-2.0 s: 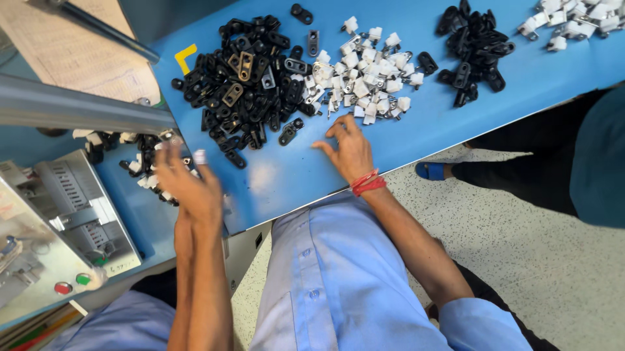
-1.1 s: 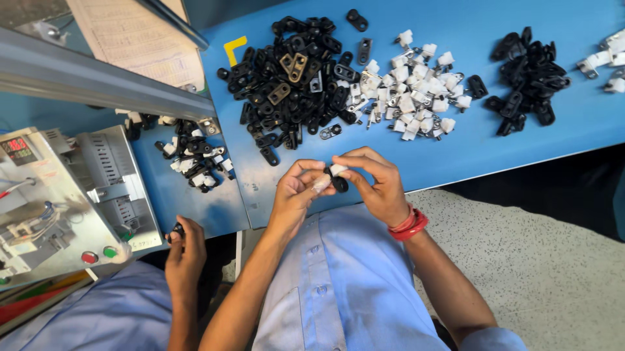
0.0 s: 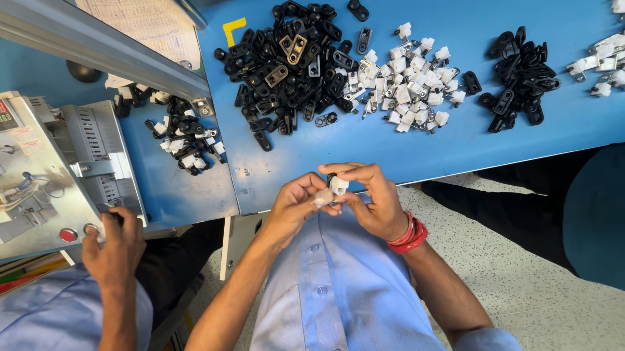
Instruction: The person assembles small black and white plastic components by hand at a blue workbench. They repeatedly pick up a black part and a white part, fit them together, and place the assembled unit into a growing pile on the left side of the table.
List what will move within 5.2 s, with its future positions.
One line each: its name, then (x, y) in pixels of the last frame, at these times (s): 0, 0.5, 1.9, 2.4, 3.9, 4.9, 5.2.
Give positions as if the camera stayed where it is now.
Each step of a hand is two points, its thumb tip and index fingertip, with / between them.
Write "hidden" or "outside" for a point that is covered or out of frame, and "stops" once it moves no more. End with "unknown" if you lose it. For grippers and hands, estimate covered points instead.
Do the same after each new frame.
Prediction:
black plastic link: (263, 141) (263, 141) (263, 141) (263, 141) (265, 144) (318, 189) (300, 212)
white plastic clip: hidden hidden hidden hidden (343, 142) (319, 177) (318, 209)
left hand: (327, 188)/(332, 188) (323, 189)/(331, 185) (322, 191)/(329, 178) (317, 186)/(323, 174) (264, 159)/(247, 141) (304, 186)/(307, 175) (298, 195)/(312, 201)
right hand: (336, 191)/(343, 174) (336, 191)/(353, 176) (327, 215)/(344, 186) (328, 204)/(339, 183) (339, 151)/(339, 135) (324, 179)/(316, 167) (324, 211)/(315, 205)

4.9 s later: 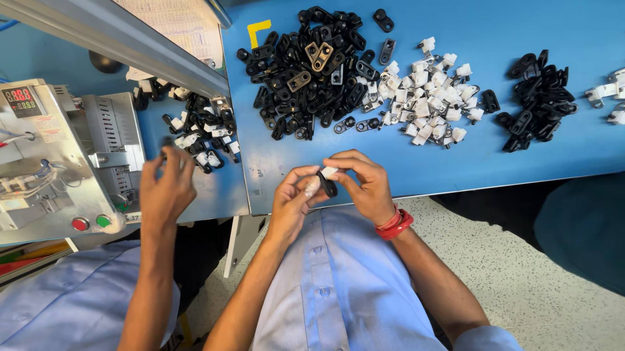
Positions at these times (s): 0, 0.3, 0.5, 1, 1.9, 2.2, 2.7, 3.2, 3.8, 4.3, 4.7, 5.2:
black plastic link: (327, 185) (310, 206) (326, 209) (324, 180) (333, 180) (326, 175) (332, 187) (338, 186) hidden hidden hidden hidden
white plastic clip: (330, 173) (328, 205) (327, 200) (333, 185) (345, 191) (341, 188) (341, 200) (345, 202) hidden hidden hidden hidden
black plastic link: (368, 125) (368, 125) (368, 125) (368, 125) (368, 125) (368, 125) (368, 125) (368, 125) (368, 125) (376, 135) (377, 139) (375, 160)
white plastic clip: hidden hidden hidden hidden hidden hidden hidden hidden hidden (385, 139) (381, 159) (380, 161)
left hand: (313, 182)/(316, 171) (307, 190)/(321, 197) (313, 200)/(312, 192) (317, 190)/(317, 172) (316, 187)/(323, 184) (313, 185)/(318, 180) (313, 192)/(324, 182) (325, 196)/(331, 183) (217, 143)/(205, 120) (369, 140)/(376, 121) (367, 153)/(368, 139) (362, 167)/(364, 148)
right hand: (335, 175)/(328, 162) (335, 207)/(328, 199) (331, 205)/(322, 190) (332, 196)/(332, 172) (340, 190)/(348, 181) (331, 200)/(342, 182) (337, 214)/(338, 190) (336, 215)/(347, 190) (376, 134)/(386, 113) (376, 151)/(387, 127) (378, 163)/(384, 151) (374, 169)/(384, 152)

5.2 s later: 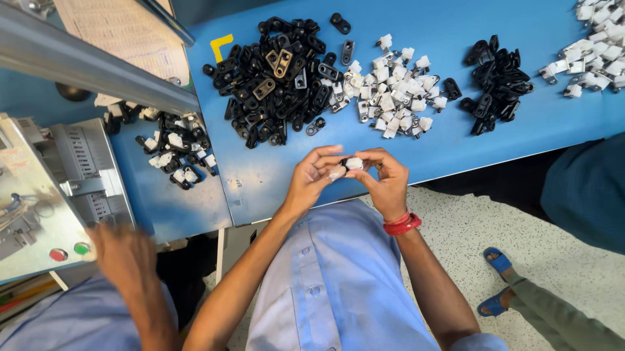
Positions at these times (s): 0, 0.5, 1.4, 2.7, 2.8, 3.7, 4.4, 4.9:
black plastic link: (345, 164) (307, 225) (305, 198) (306, 200) (307, 199) (312, 189) (310, 187) hidden
white plastic clip: (354, 164) (331, 216) (322, 203) (321, 216) (323, 214) (323, 204) (307, 191) hidden
left hand: (339, 172)/(339, 153) (309, 199)/(323, 209) (312, 203)/(317, 201) (299, 198)/(308, 195) (295, 201)/(307, 193) (308, 200)/(311, 182) (301, 194)/(307, 181) (201, 173)/(175, 157)
right hand: (350, 172)/(357, 154) (336, 216)/(327, 212) (313, 213)/(325, 194) (316, 230)/(317, 207) (315, 228)/(320, 203) (312, 217)/(324, 193) (318, 197)/(309, 169) (351, 121)/(352, 109)

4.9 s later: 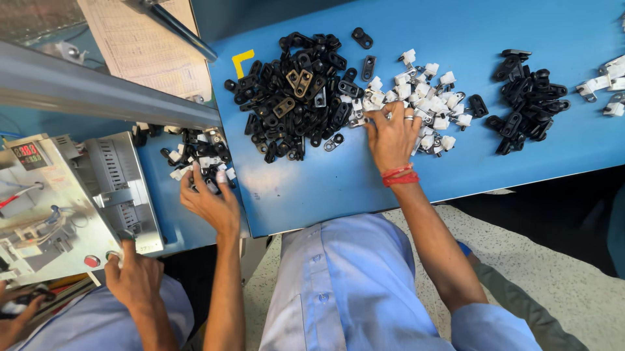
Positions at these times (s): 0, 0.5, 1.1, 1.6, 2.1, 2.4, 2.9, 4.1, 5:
black plastic link: (333, 142) (342, 139) (330, 231) (329, 213) (330, 206) (333, 206) (333, 199) (339, 211) hidden
white plastic clip: hidden (382, 168) (345, 215) (342, 205) (345, 207) (352, 206) (349, 203) (347, 220) hidden
left hand: (220, 177)/(196, 162) (347, 145)/(347, 131) (325, 205)/(341, 210) (329, 217)/(325, 205) (330, 208)/(333, 203) (326, 210)/(332, 203) (323, 202)/(329, 194) (334, 221)/(336, 193) (248, 159)/(209, 145)
right hand: (368, 125)/(369, 113) (379, 171)/(376, 159) (356, 220)/(343, 216) (343, 211)/(340, 190) (338, 217)/(344, 198) (336, 213)/(355, 195) (337, 208)/(358, 199) (334, 237)/(348, 209) (349, 134)/(352, 108)

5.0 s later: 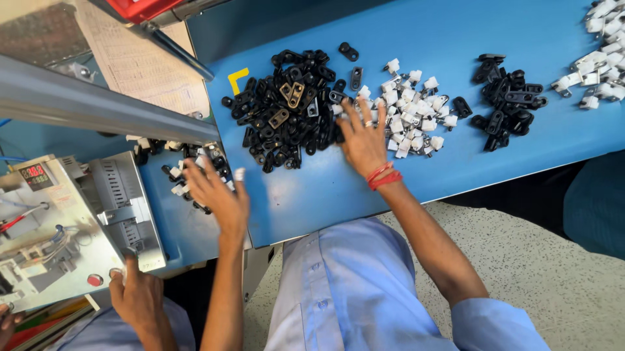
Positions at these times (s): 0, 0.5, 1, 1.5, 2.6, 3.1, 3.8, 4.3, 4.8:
black plastic link: hidden hidden (318, 161) (332, 186) (321, 224) (327, 204) (336, 201) (326, 208) (330, 222)
white plastic clip: hidden hidden hidden hidden (336, 217) (335, 205) (343, 208) (342, 211) (333, 230)
left hand: (242, 170)/(204, 158) (323, 175)/(329, 155) (310, 179)/(312, 158) (323, 192)/(325, 181) (315, 213)/(332, 210) (322, 215)/(317, 212) (319, 221)/(325, 209) (311, 212)/(320, 213) (318, 219)/(321, 220)
right hand: (339, 143)/(340, 119) (340, 174)/(338, 149) (354, 158)/(343, 141) (344, 182)/(345, 163) (340, 213)/(328, 206) (339, 212)/(332, 192) (338, 218)/(351, 202) (333, 209)/(342, 198) (330, 238)/(330, 220)

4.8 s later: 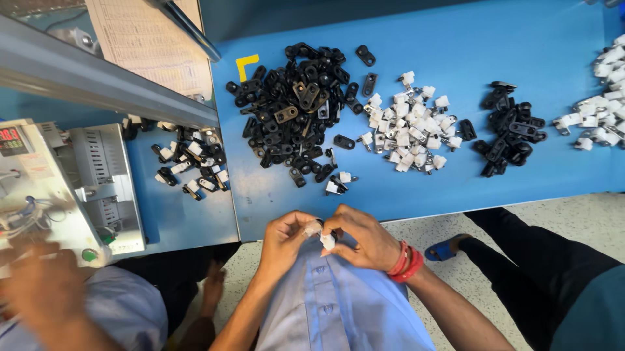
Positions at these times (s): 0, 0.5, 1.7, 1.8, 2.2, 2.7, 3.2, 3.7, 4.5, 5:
black plastic link: (338, 184) (338, 184) (338, 184) (338, 184) (343, 190) (337, 195) (324, 243) (329, 229) (333, 222) (313, 224)
white plastic clip: (345, 176) (345, 176) (347, 182) (347, 179) (354, 184) (348, 193) (339, 239) (340, 230) (347, 226) (326, 237)
left hand: (312, 226)/(316, 228) (310, 233)/(315, 219) (222, 192)/(200, 167) (229, 190)/(205, 168) (345, 195)/(349, 181) (332, 203)/(334, 185) (322, 219)/(335, 227) (330, 236)/(321, 219) (325, 223)/(332, 216) (307, 221)/(314, 218)
right hand: (326, 251)/(327, 233) (327, 248)/(335, 229) (355, 187)/(352, 171) (356, 182)/(351, 166) (350, 190)/(353, 177) (348, 199)/(347, 186) (348, 235)/(337, 230) (339, 236)/(338, 214) (336, 226)/(353, 213) (324, 246)/(331, 228)

